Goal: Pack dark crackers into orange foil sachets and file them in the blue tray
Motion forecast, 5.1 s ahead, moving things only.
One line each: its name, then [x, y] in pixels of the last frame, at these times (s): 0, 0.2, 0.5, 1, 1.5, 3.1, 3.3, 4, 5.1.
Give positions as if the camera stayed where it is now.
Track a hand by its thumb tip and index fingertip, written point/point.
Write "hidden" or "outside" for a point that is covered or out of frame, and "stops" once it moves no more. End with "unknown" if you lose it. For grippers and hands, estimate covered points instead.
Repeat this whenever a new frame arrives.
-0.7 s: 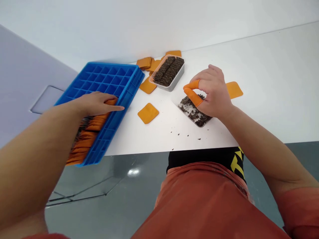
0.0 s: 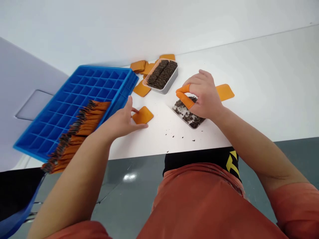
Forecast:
orange foil sachet: [143, 116] [143, 112] [144, 109] [147, 105] [142, 99] [178, 88] [179, 99] [162, 98] [174, 90]
left hand: [150, 125]/[132, 98] [146, 120]/[135, 100] [143, 115]/[139, 102] [148, 113]/[141, 103] [143, 99]/[141, 100] [188, 106]/[159, 76] [195, 112]/[177, 78] [181, 99]/[165, 86] [176, 100]/[173, 89]
right hand: [179, 92]/[177, 97] [179, 92]/[177, 96] [178, 92]/[178, 97] [180, 90]/[181, 96] [178, 93]/[180, 99] [176, 82]/[187, 90] [170, 94]/[189, 98] [170, 106]/[169, 100] [174, 94]/[176, 84]

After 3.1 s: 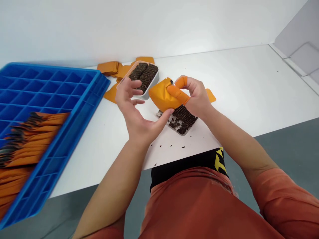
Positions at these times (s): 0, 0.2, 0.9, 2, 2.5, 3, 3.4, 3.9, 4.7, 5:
orange foil sachet: [163, 95] [165, 107] [146, 106] [162, 96] [165, 107] [154, 105] [165, 107] [161, 104] [168, 107] [169, 111]
left hand: [175, 113]/[139, 83] [182, 118]/[161, 84] [167, 105]/[147, 93] [161, 108]/[157, 96] [184, 117]/[164, 99] [173, 109]/[149, 106] [182, 112]/[159, 95] [176, 108]/[154, 97] [183, 123]/[160, 102] [182, 113]/[162, 102]
right hand: [160, 89]/[172, 97] [156, 102]/[175, 105] [155, 115]/[154, 108] [159, 102]/[160, 90] [154, 116]/[172, 110] [161, 105]/[158, 105] [155, 118]/[170, 111] [159, 108]/[164, 108] [153, 126]/[178, 111] [162, 114]/[170, 113]

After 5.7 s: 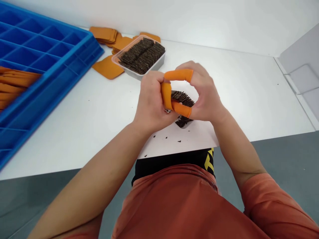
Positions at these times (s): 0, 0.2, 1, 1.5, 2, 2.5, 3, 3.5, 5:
orange foil sachet: [166, 96] [171, 96] [164, 93] [155, 86] [157, 88] [152, 81] [157, 83] [156, 86] [162, 84]
dark cracker: hidden hidden hidden hidden hidden [172, 74] [171, 62] [163, 74] [171, 78]
left hand: [181, 105]/[169, 86] [181, 106]/[175, 82] [178, 102]/[167, 83] [173, 112]/[148, 67] [174, 116]/[152, 70] [170, 114]/[147, 69] [174, 106]/[152, 72] [170, 105]/[152, 65] [168, 89]/[173, 79]
right hand: [172, 98]/[165, 86] [175, 96]/[168, 68] [168, 89]/[166, 77] [168, 93]/[172, 86] [172, 103]/[175, 98] [180, 75]/[183, 80] [185, 68]/[178, 70] [172, 77]/[173, 78] [179, 82]/[172, 77]

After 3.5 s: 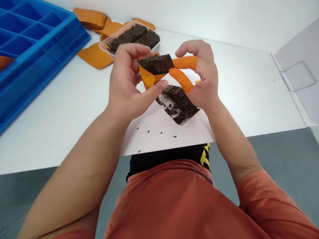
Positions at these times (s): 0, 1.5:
dark cracker: [157, 64] [165, 69]
left hand: [164, 99]/[144, 54] [161, 80]/[167, 70]
right hand: [166, 68]/[167, 69] [174, 73]/[166, 67]

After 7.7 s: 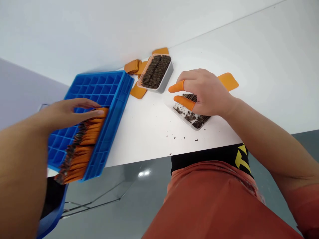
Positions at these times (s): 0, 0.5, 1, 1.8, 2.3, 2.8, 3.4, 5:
orange foil sachet: [100, 112] [100, 112] [99, 109] [100, 105] [100, 104] [100, 105] [95, 104] [101, 110]
left hand: [106, 111]/[99, 109] [99, 113]/[97, 108] [91, 112]/[97, 106] [94, 105]/[99, 103] [91, 114]/[97, 101] [96, 108]/[97, 103] [93, 110]/[88, 105] [92, 91]/[88, 84]
right hand: [176, 98]/[176, 98] [177, 102]/[180, 101] [177, 103]/[177, 102] [177, 105]/[179, 104] [176, 107]/[177, 105] [176, 111]/[173, 102] [175, 110]/[174, 108] [178, 97]/[172, 94]

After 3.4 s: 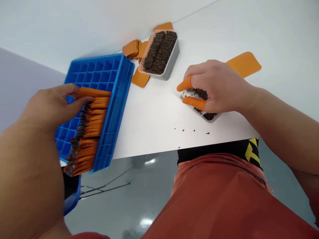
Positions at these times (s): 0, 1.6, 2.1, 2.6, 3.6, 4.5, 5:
orange foil sachet: [93, 93] [101, 99] hidden hidden hidden hidden hidden
orange foil sachet: [141, 78] [141, 78] [141, 75] [139, 82] [172, 49] [189, 74] [187, 69]
left hand: [92, 99]/[86, 95] [88, 77]/[83, 69] [149, 82]/[126, 67] [146, 90]/[112, 72] [191, 89]/[160, 60] [179, 75]/[179, 76] [176, 77]/[174, 67]
right hand: [185, 99]/[182, 96] [188, 83]/[181, 79] [190, 79]/[175, 68] [193, 79]/[182, 69] [185, 62]/[177, 53] [188, 64]/[189, 66] [188, 68]/[189, 67]

